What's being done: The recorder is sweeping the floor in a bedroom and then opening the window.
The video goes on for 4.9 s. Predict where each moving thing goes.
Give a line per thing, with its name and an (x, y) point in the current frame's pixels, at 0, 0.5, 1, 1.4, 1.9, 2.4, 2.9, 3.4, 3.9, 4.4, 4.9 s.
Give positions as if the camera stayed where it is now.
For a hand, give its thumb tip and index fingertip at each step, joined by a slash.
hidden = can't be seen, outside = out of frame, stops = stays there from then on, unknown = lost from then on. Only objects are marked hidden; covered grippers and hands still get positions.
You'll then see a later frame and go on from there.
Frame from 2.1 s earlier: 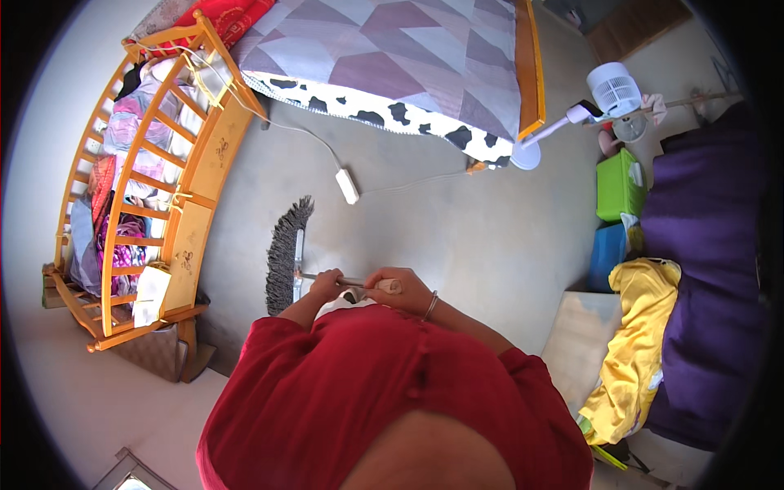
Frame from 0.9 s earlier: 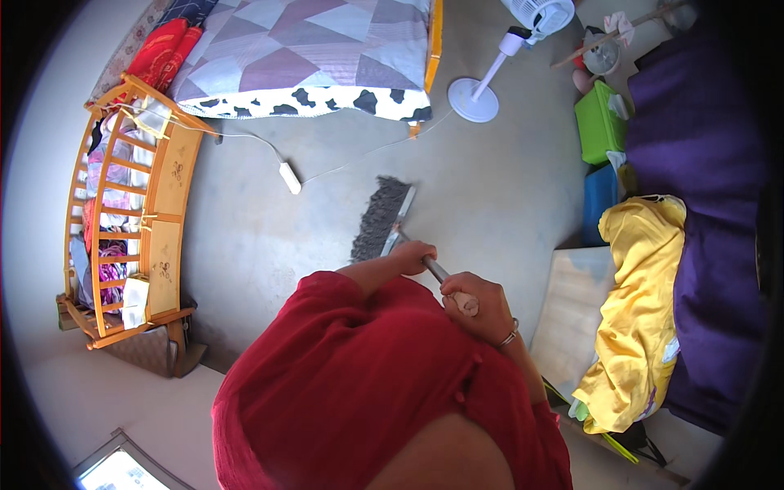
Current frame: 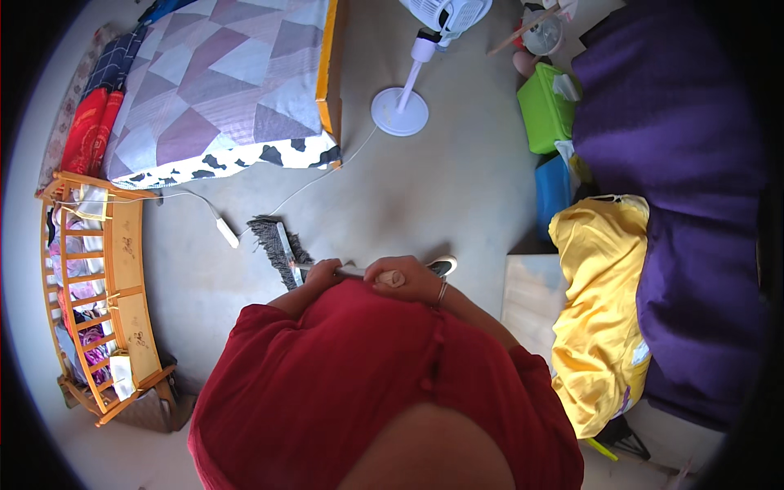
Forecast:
long-handled broom with dark bristles: (304, 266) (391, 221) (463, 142) (500, 80) (498, 70) (518, 56) (503, 2) outside outside outside outside
left hand: (345, 277)/(341, 268) (418, 234)/(411, 227) (479, 170)/(477, 163) (526, 116)/(523, 110) (510, 99)/(509, 94) (523, 76)/(519, 71) (509, 25)/(507, 20) outside (439, 13)/(434, 12) outside outside
right hand: (379, 287)/(373, 280) (490, 218)/(483, 216) (547, 128)/(542, 123) (605, 75)/(601, 67) (573, 59)/(569, 55) (562, 28)/(558, 26) outside outside outside outside outside

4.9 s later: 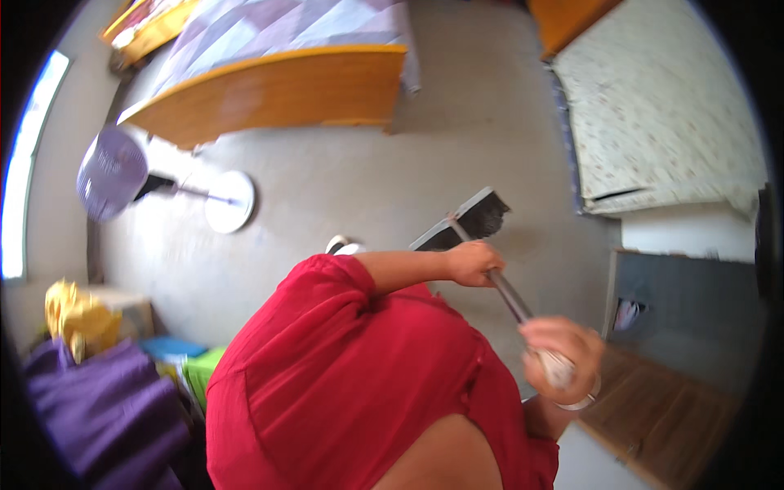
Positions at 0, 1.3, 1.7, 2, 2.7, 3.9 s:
long-handled broom with dark bristles: (463, 235) (310, 309) (418, 292) (497, 282) (521, 251) (332, 140)
left hand: (490, 284)/(490, 273) (355, 304)/(353, 296) (460, 291)/(459, 281) (526, 279)/(521, 269) (362, 298)/(354, 293) (84, 217)/(86, 212)
right hand: (524, 354)/(534, 340) (397, 335)/(392, 331) (523, 323)/(521, 319) (565, 312)/(567, 307) (526, 230)/(530, 227) (333, 103)/(338, 105)

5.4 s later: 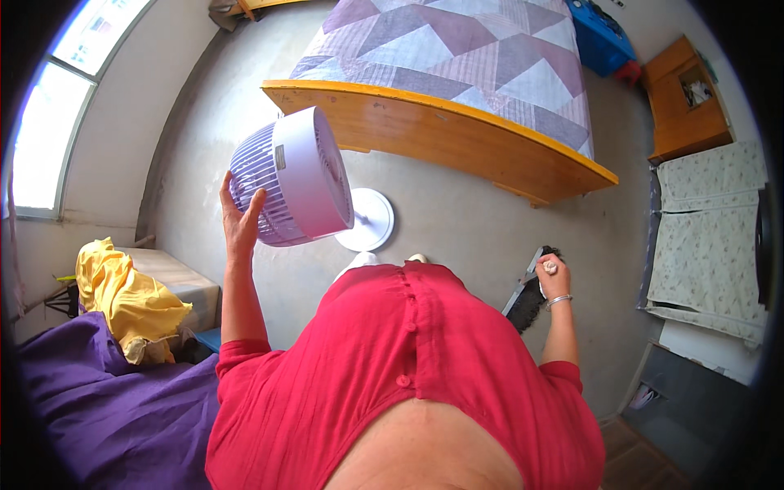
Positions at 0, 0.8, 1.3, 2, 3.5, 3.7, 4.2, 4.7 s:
long-handled broom with dark bristles: (532, 284) (536, 288) (534, 283) (530, 275) (499, 234) (438, 224) (445, 251) (521, 307)
white pedestal fan: (326, 206) (337, 141) (338, 117) stops
left hand: (263, 189)/(231, 172) (271, 105)/(255, 85) (293, 74)/(265, 64) (287, 76)/(263, 66) (473, 267)/(487, 240) (483, 273)/(497, 255) (458, 278)/(463, 276) (532, 337)/(537, 332)
right hand: (540, 263)/(541, 262) (545, 265)/(546, 262) (537, 261)/(538, 258) (527, 257)/(529, 254) (625, 274)/(626, 266) (562, 280)/(564, 272) (517, 322)/(517, 316) (573, 380)/(579, 374)

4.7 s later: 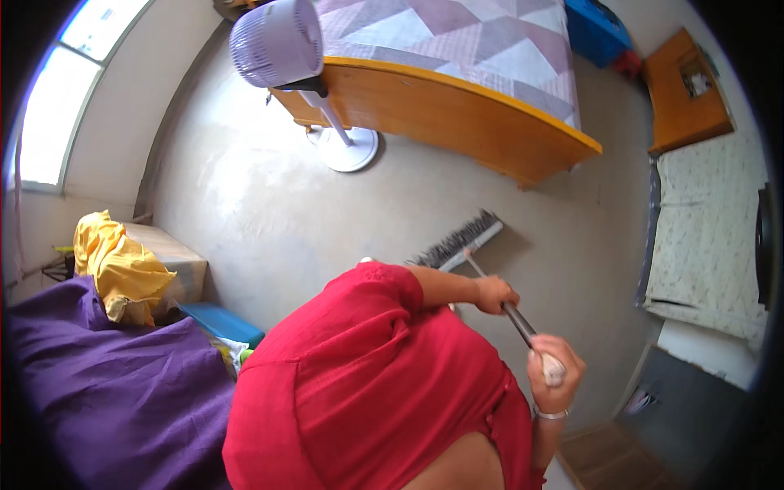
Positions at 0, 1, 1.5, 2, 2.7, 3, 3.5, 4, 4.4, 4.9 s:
long-handled broom with dark bristles: (479, 271) (235, 195) (298, 232) (424, 284) (603, 296) (652, 291) (674, 252) (649, 206) (685, 182) (693, 140)
left hand: (502, 313)/(508, 308) (288, 208)/(288, 198) (339, 261)/(340, 245) (438, 297)/(445, 285) (584, 314)/(590, 310) (631, 316)/(631, 311) (660, 272)/(660, 266) (640, 229)/(641, 225) (677, 209)/(678, 206) (688, 161)/(689, 156)
right hand: (533, 354)/(539, 345) (284, 224)/(279, 216) (348, 288)/(347, 279) (488, 348)/(489, 344) (632, 350)/(633, 346) (676, 350)/(679, 346) (708, 310)/(712, 304) (694, 239)/(693, 236) (721, 210)/(722, 205) (734, 171)/(735, 167)

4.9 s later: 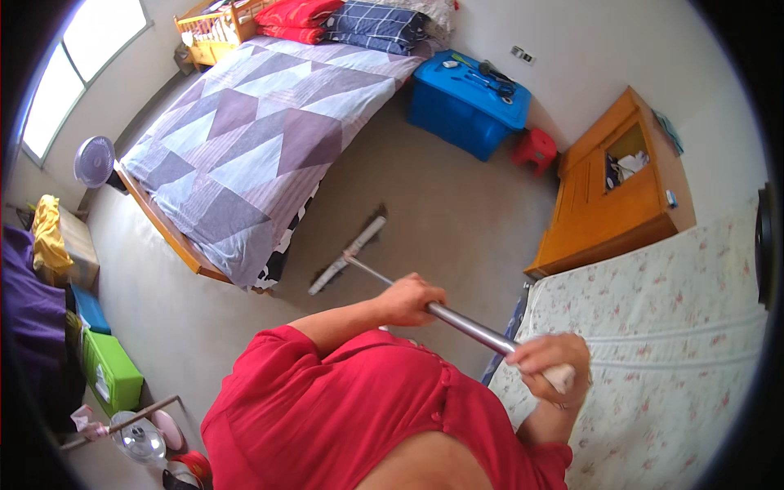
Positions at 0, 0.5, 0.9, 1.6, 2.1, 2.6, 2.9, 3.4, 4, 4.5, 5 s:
long-handled broom with dark bristles: (381, 277) (325, 228) (373, 169) (472, 123) (442, 82) (450, 109) (487, 132) (526, 188) (577, 164) (559, 168) (541, 206)
left hand: (429, 314)/(439, 306) (355, 249)/(352, 240) (405, 200)/(406, 192) (502, 170)/(496, 165) (454, 119)/(451, 115) (456, 145)/(460, 144) (488, 175)/(496, 175) (511, 237)/(515, 239) (567, 213)/(569, 212) (538, 193)/(542, 195) (510, 240)/(514, 245)
right hand: (521, 370)/(523, 364) (390, 234)/(384, 231) (436, 166)/(434, 163) (548, 127)/(546, 117) (505, 93)/(503, 88) (495, 114)/(494, 112) (527, 145)/(528, 144) (554, 204)/(557, 203) (617, 191)/(621, 192) (563, 180)/(566, 179) (542, 222)/(543, 222)

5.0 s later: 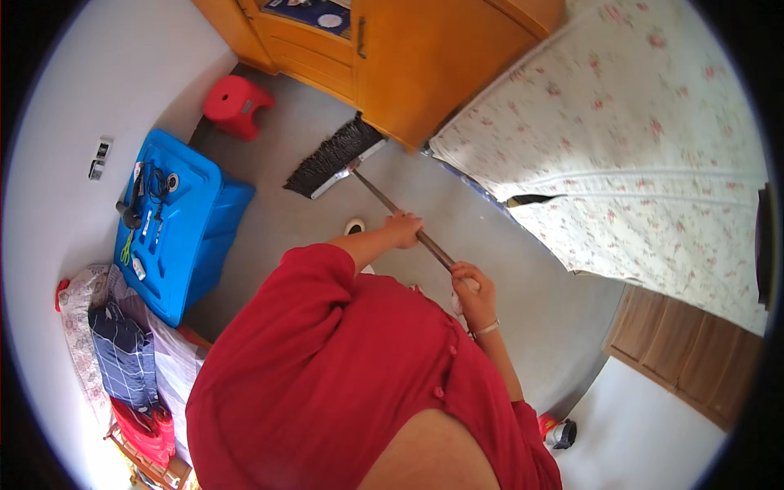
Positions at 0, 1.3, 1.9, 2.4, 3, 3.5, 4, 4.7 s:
long-handled broom with dark bristles: (381, 196) (346, 367) (267, 318) (363, 328) (515, 349) (525, 360) (475, 315) (563, 323)
left hand: (416, 242)/(420, 231) (439, 368)/(429, 359) (317, 311)/(313, 302) (392, 325)/(395, 314) (511, 355)/(511, 351) (528, 362)/(528, 356) (476, 313)/(474, 306) (550, 328)/(552, 319)
right hand: (456, 279)/(456, 276) (486, 483)/(509, 465) (345, 356)/(340, 354) (446, 390)/(444, 386) (541, 426)/(543, 424) (581, 439)/(586, 437) (541, 363)/(537, 357) (608, 367)/(609, 362)

